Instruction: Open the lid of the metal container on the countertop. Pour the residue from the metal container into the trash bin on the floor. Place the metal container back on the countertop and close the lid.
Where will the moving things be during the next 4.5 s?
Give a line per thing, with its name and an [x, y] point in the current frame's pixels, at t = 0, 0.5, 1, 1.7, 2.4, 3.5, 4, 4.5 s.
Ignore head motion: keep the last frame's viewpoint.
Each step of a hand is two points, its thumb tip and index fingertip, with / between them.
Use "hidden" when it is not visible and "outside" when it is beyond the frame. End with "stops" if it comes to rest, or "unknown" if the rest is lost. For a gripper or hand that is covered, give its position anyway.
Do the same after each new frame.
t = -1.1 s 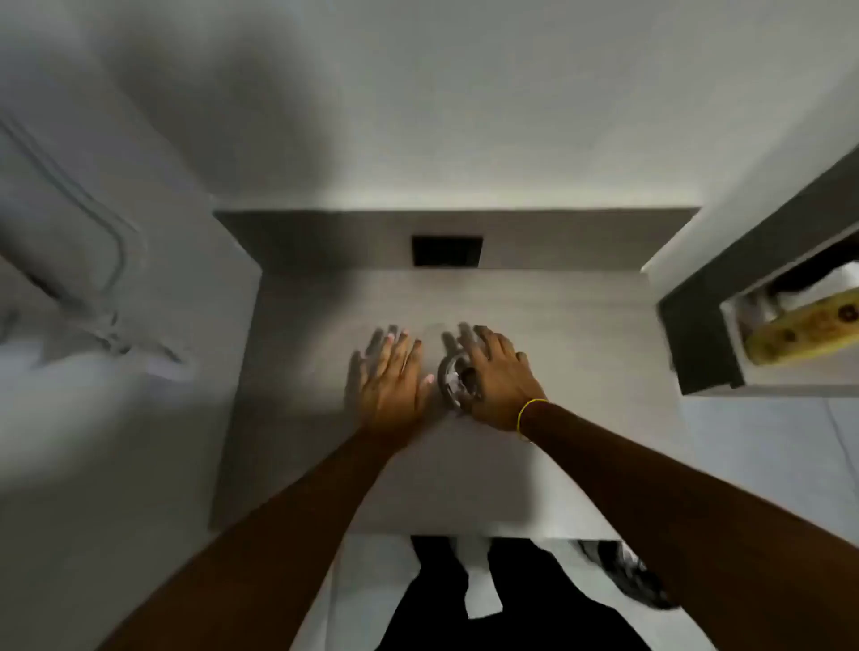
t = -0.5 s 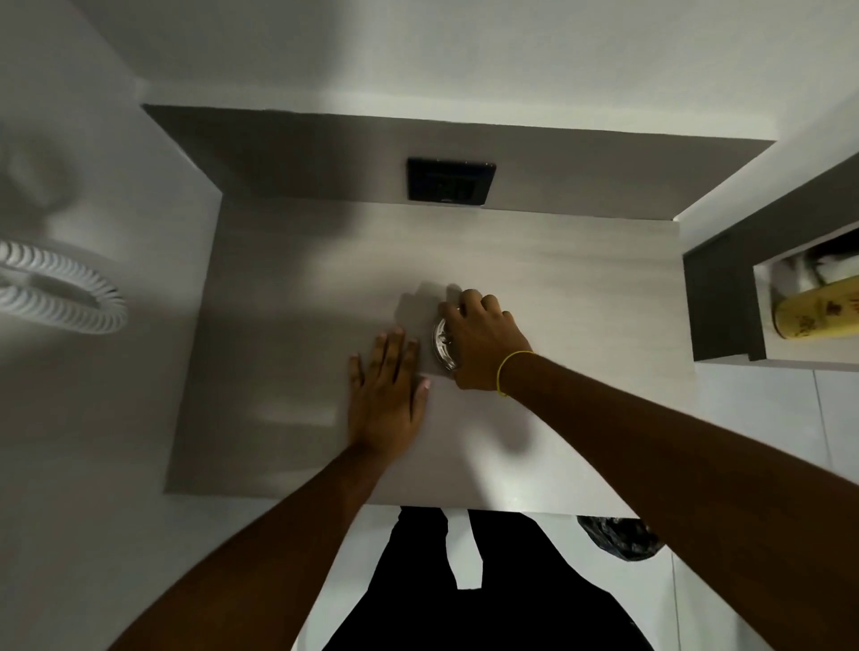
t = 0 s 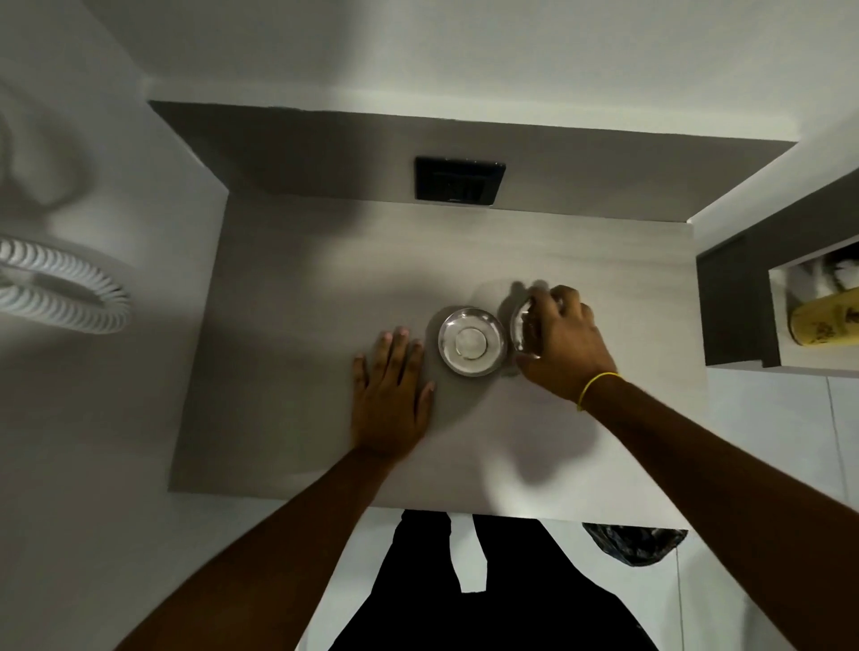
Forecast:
round notched metal lid: [541, 329] [554, 333] [561, 340] stops
round shallow metal container: [471, 341] [471, 341] [480, 347] [825, 537] [671, 519] [681, 523] [764, 555] [523, 361]
left hand: [427, 379]/[412, 341] [426, 380]/[410, 341] [499, 477]/[508, 429] [657, 529]/[713, 510] [653, 520]/[717, 505] [651, 521]/[707, 506] [667, 564]/[711, 533] [458, 405]/[458, 396]
right hand: [517, 363]/[533, 293] [522, 356]/[545, 301] [511, 340]/[498, 309] [827, 566]/outside [676, 544]/[683, 502] [677, 536]/[700, 510] [805, 584]/[806, 572] [562, 370]/[556, 368]

